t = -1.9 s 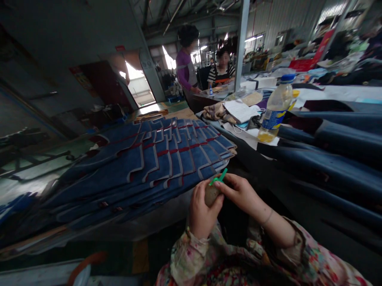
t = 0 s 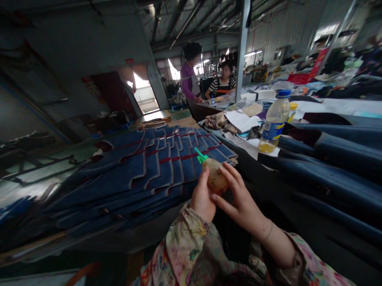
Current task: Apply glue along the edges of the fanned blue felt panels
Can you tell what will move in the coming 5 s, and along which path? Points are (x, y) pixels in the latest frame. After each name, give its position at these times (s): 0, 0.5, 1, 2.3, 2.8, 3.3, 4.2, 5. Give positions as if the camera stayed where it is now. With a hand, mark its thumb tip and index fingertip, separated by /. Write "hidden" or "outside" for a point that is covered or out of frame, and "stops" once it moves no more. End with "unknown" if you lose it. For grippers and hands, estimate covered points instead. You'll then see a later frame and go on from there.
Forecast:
glue squeeze bottle with green nozzle: (215, 176) (245, 124) (227, 116) (217, 123) (217, 123) (217, 123) (218, 125) (223, 129)
left hand: (207, 167)/(215, 164) (214, 166)/(216, 157) (188, 149)/(188, 146) (188, 151)/(189, 149) stops
right hand: (217, 195)/(219, 168) (239, 124)/(252, 107) (220, 117)/(228, 109) (213, 124)/(217, 117) (212, 124)/(216, 118) (212, 124)/(216, 118) (214, 125)/(219, 119) (217, 128)/(223, 122)

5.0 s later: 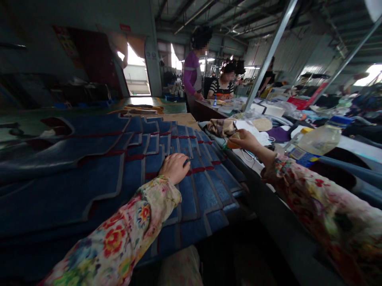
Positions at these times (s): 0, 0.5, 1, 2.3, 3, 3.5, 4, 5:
glue squeeze bottle with green nozzle: (235, 141) (239, 145) (244, 149) (264, 165) (271, 171) (271, 174) (262, 169) (270, 176)
right hand: (229, 139)/(235, 133) (234, 144)/(240, 137) (238, 147)/(244, 140) (256, 161)/(262, 153) (264, 167)/(270, 159) (268, 170)/(273, 163) (257, 165)/(265, 159) (266, 173)/(273, 164)

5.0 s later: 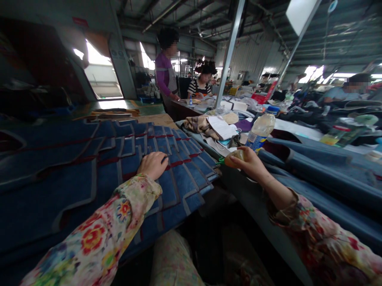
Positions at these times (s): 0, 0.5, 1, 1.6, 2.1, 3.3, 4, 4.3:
glue squeeze bottle with green nozzle: (235, 159) (223, 152) (221, 149) (215, 145) (208, 140) (205, 135) (215, 142) (216, 144)
right hand: (230, 157)/(236, 149) (219, 149)/(225, 143) (216, 148)/(223, 141) (211, 145)/(217, 138) (204, 139)/(210, 133) (201, 135)/(207, 129) (211, 140)/(217, 134) (212, 144)/(218, 138)

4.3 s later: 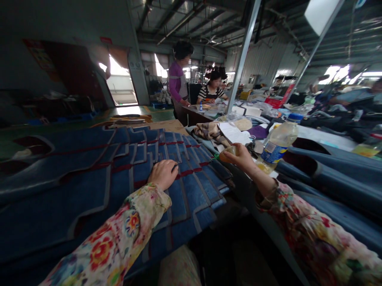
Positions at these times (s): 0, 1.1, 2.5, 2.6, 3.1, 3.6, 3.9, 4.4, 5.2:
glue squeeze bottle with green nozzle: (229, 153) (219, 147) (209, 139) (208, 138) (204, 135) (200, 133) (199, 131) (196, 130) (200, 131)
right hand: (225, 152)/(231, 146) (215, 146)/(221, 140) (205, 139)/(210, 133) (204, 139)/(210, 133) (200, 135)/(206, 129) (197, 132)/(202, 126) (196, 131)/(200, 126) (193, 129)/(198, 126) (197, 131)/(202, 126)

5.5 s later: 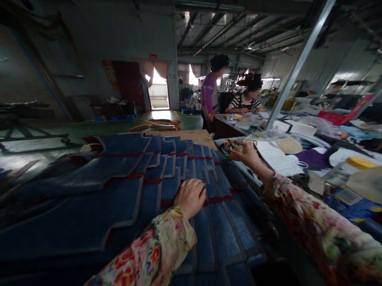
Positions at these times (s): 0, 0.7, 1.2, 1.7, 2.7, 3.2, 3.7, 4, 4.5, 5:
glue squeeze bottle with green nozzle: (237, 152) (244, 160) (250, 167) (259, 177) (257, 176) (249, 166) (240, 158) (235, 152) (228, 147) (225, 143)
right hand: (233, 151)/(239, 145) (240, 159)/(246, 152) (245, 165)/(251, 157) (255, 175)/(260, 167) (255, 175)/(261, 168) (246, 165)/(252, 159) (236, 158)/(242, 151) (232, 152)/(237, 146) (225, 147)/(230, 141) (222, 142)/(227, 136)

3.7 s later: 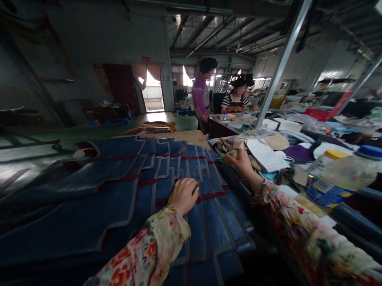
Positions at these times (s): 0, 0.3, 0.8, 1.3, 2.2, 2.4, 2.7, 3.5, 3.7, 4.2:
glue squeeze bottle with green nozzle: (231, 156) (227, 151) (220, 146) (217, 142) (219, 145) (221, 147) (223, 150) (229, 157) (230, 159) (235, 166)
right hand: (227, 156)/(233, 150) (223, 151)/(229, 145) (218, 146)/(222, 140) (214, 142)/(219, 136) (216, 144)/(220, 140) (218, 145)/(221, 140) (220, 147)/(223, 142) (225, 155)/(228, 149) (227, 158)/(230, 151) (232, 164)/(234, 156)

